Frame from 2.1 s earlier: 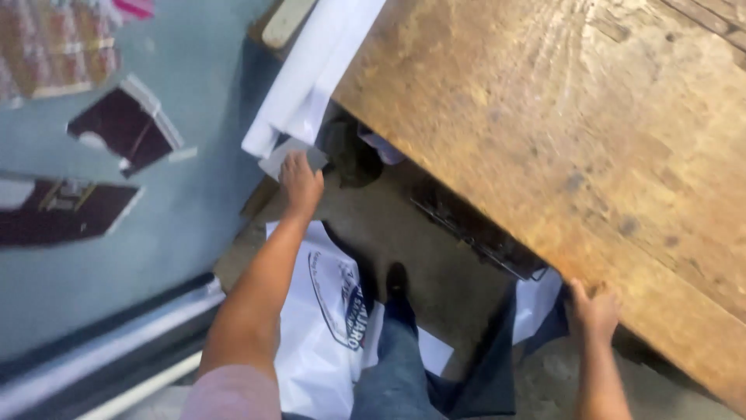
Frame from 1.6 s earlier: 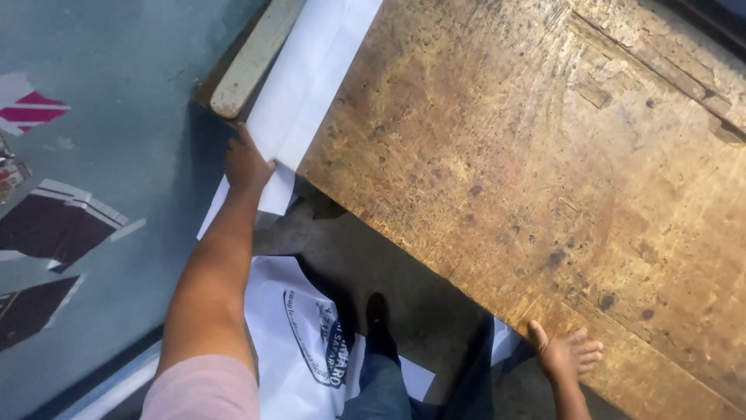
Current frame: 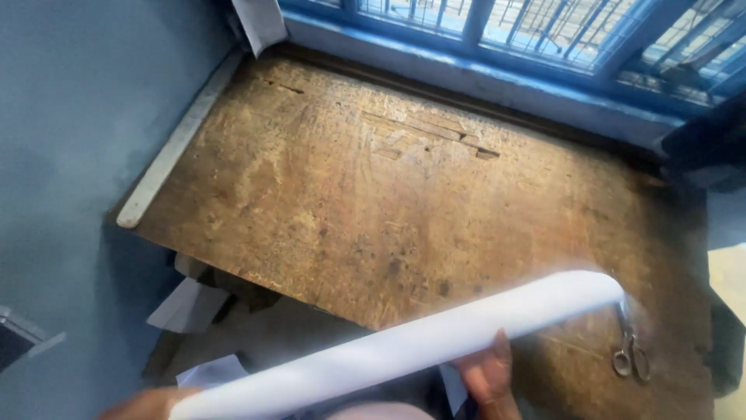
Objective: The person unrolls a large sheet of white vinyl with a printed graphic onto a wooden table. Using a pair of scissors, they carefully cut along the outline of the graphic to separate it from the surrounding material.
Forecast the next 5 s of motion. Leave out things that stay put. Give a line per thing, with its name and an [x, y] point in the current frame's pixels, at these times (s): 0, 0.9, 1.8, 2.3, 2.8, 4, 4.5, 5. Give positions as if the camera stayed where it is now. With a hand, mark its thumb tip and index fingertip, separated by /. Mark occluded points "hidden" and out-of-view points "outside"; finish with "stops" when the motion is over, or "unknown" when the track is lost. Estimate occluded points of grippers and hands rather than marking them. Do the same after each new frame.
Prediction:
white vinyl sheet roll with round black fist graphic: [402, 348] [391, 213] [410, 201] [414, 189] [410, 221] [395, 252] [376, 241] [387, 262]
right hand: [500, 329]/[476, 312] [461, 271]/[458, 258] [449, 307]/[449, 308] [489, 239]/[478, 252] [461, 378]/[457, 371] [434, 402]/[427, 417] [614, 370]/[630, 363] [603, 361]/[610, 367]

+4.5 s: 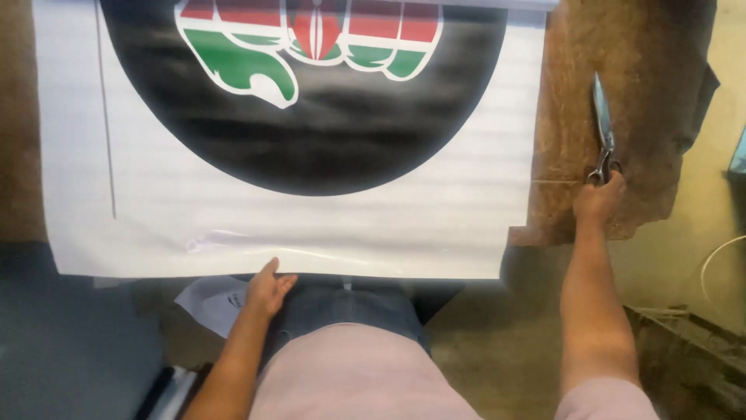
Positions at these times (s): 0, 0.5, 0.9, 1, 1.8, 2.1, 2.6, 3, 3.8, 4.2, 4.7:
white vinyl sheet roll with round black fist graphic: [297, 123] [322, 144] [343, 146] [345, 152] [310, 195] stops
large metal scissors: [605, 138] [606, 151] [443, 280] [402, 303] [298, 323] [295, 325] [295, 318] [297, 288] [295, 275] [292, 276] [296, 269]
left hand: [279, 264]/[273, 270] [283, 268]/[275, 274] [300, 261]/[293, 266] [303, 260]/[296, 265] [292, 272]/[292, 271] [292, 272]/[292, 272] [291, 272]/[292, 271] [292, 273]/[293, 273] [295, 272]/[296, 274] [295, 273]/[297, 277] [291, 273]/[293, 279]
right hand: [593, 187]/[612, 175] [581, 179]/[589, 182] [443, 305]/[441, 314] [419, 328]/[414, 338] [301, 342]/[306, 353] [296, 341]/[306, 359] [294, 332]/[305, 351] [294, 304]/[307, 321] [292, 290]/[303, 309] [288, 294]/[302, 312] [290, 286]/[304, 304]

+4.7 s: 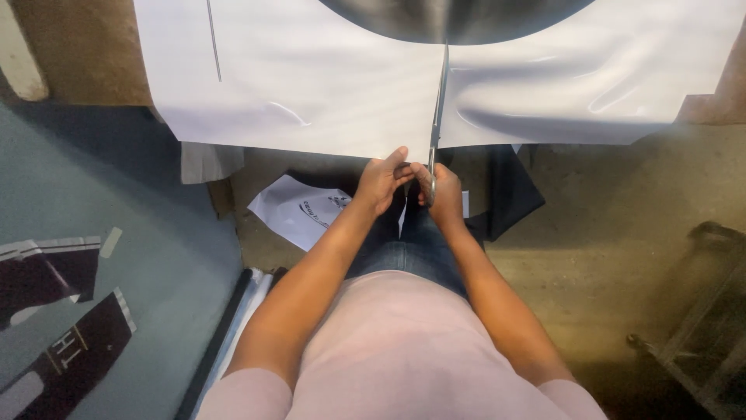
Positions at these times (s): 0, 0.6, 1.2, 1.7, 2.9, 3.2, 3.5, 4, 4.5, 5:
white vinyl sheet roll with round black fist graphic: [431, 44] [430, 44] [434, 33] outside outside outside outside outside outside outside
large metal scissors: [437, 128] [436, 128] [452, 107] [480, 71] [500, 57] [502, 59] [488, 61] [472, 60] [455, 57] [452, 58]
left hand: [408, 148]/[405, 157] [406, 148]/[404, 157] [407, 145]/[404, 153] [409, 136]/[404, 157] [417, 135]/[415, 138] [416, 135]/[416, 147] [417, 134]/[417, 147] [416, 133]/[415, 146] [413, 134]/[413, 147] [411, 137]/[411, 145]
right hand: [410, 160]/[421, 184] [408, 162]/[418, 183] [448, 139]/[448, 163] [503, 111]/[518, 128] [540, 85]/[563, 74] [536, 85]/[558, 74] [517, 90]/[539, 80] [505, 91]/[529, 81] [481, 95]/[506, 87] [474, 94]/[501, 86]

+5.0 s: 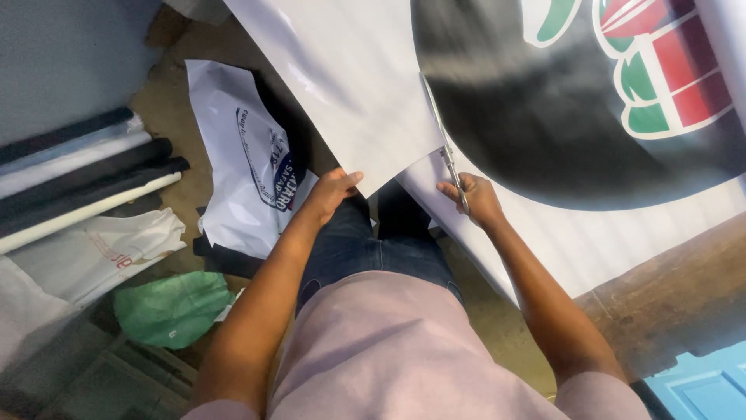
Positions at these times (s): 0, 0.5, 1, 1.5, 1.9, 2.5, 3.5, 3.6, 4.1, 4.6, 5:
white vinyl sheet roll with round black fist graphic: [530, 105] [532, 104] [531, 106] [530, 104] [531, 105] [533, 101] [503, 90] stops
large metal scissors: [445, 146] [438, 125] [430, 109] [420, 109] [418, 90] [413, 71] [409, 62] [406, 63] [406, 52] [405, 45] [402, 35]
left hand: [369, 170]/[365, 174] [363, 169]/[359, 175] [350, 169]/[351, 169] [327, 159]/[331, 158] [316, 156]/[320, 146] [296, 149]/[303, 150] outside outside outside stops
right hand: [435, 184]/[454, 196] [424, 166]/[441, 180] [416, 154]/[430, 168] [405, 148]/[420, 163] [398, 130]/[415, 148] [389, 111]/[407, 133] [384, 99]/[397, 121] [383, 101]/[396, 122] [382, 92]/[395, 116] [376, 80]/[388, 108] [368, 69]/[382, 100]

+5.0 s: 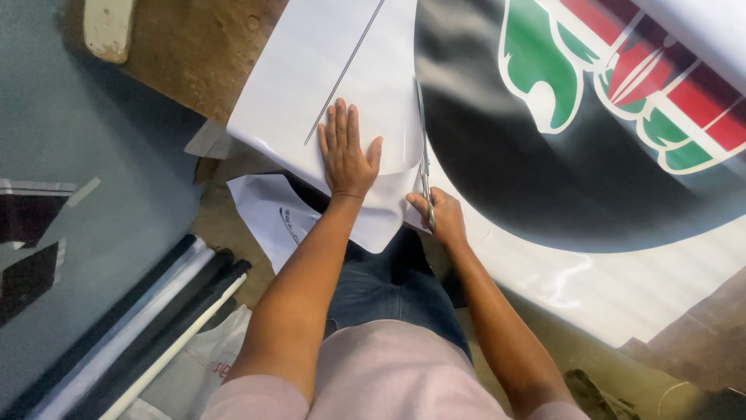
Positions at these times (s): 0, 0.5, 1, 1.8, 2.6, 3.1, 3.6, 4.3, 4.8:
large metal scissors: [424, 156] [423, 146] [415, 124] [408, 98] [406, 77] [408, 53] [412, 89] [534, 263] [511, 312]
left hand: [381, 137]/[352, 107] [381, 137]/[352, 107] [380, 138]/[351, 107] [379, 138]/[349, 107] [380, 138]/[350, 108] [380, 138]/[349, 108] [379, 139]/[350, 107] [370, 143]/[348, 111] [389, 105]/[390, 79]
right hand: [405, 194]/[423, 212] [400, 185]/[419, 202] [391, 165]/[407, 185] [383, 138]/[398, 165] [375, 116]/[390, 145] [377, 88]/[391, 122] [389, 125]/[402, 157] [504, 289]/[495, 304] [475, 313]/[458, 319]

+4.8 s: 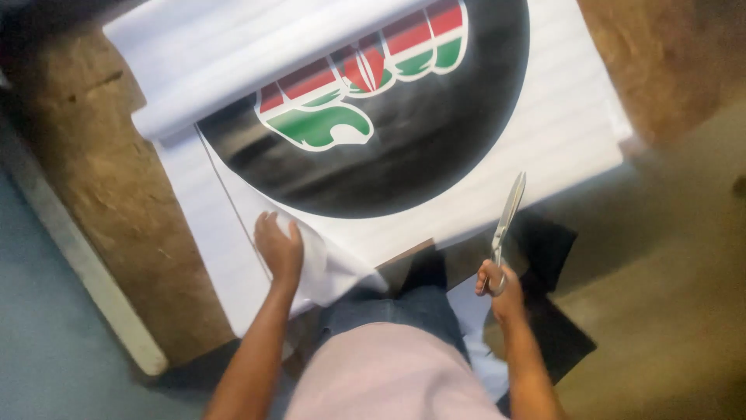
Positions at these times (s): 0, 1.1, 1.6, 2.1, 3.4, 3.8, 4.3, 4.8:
white vinyl sheet roll with round black fist graphic: [367, 146] [367, 146] [367, 146] [325, 139] stops
large metal scissors: [502, 231] [384, 274] [374, 247] [379, 235] [390, 220] stops
left hand: [292, 226]/[276, 217] [364, 232]/[371, 201] [361, 217]/[370, 201] [362, 210]/[368, 202] [353, 222]/[363, 211] [354, 220]/[364, 211] [350, 215]/[363, 209] [349, 215]/[362, 210]
right hand: [484, 260]/[481, 275] [360, 295]/[352, 306] [340, 265]/[334, 272] [342, 251]/[338, 255] [356, 225]/[350, 233] [358, 227]/[352, 233] [360, 226]/[347, 237] [358, 228]/[347, 242]

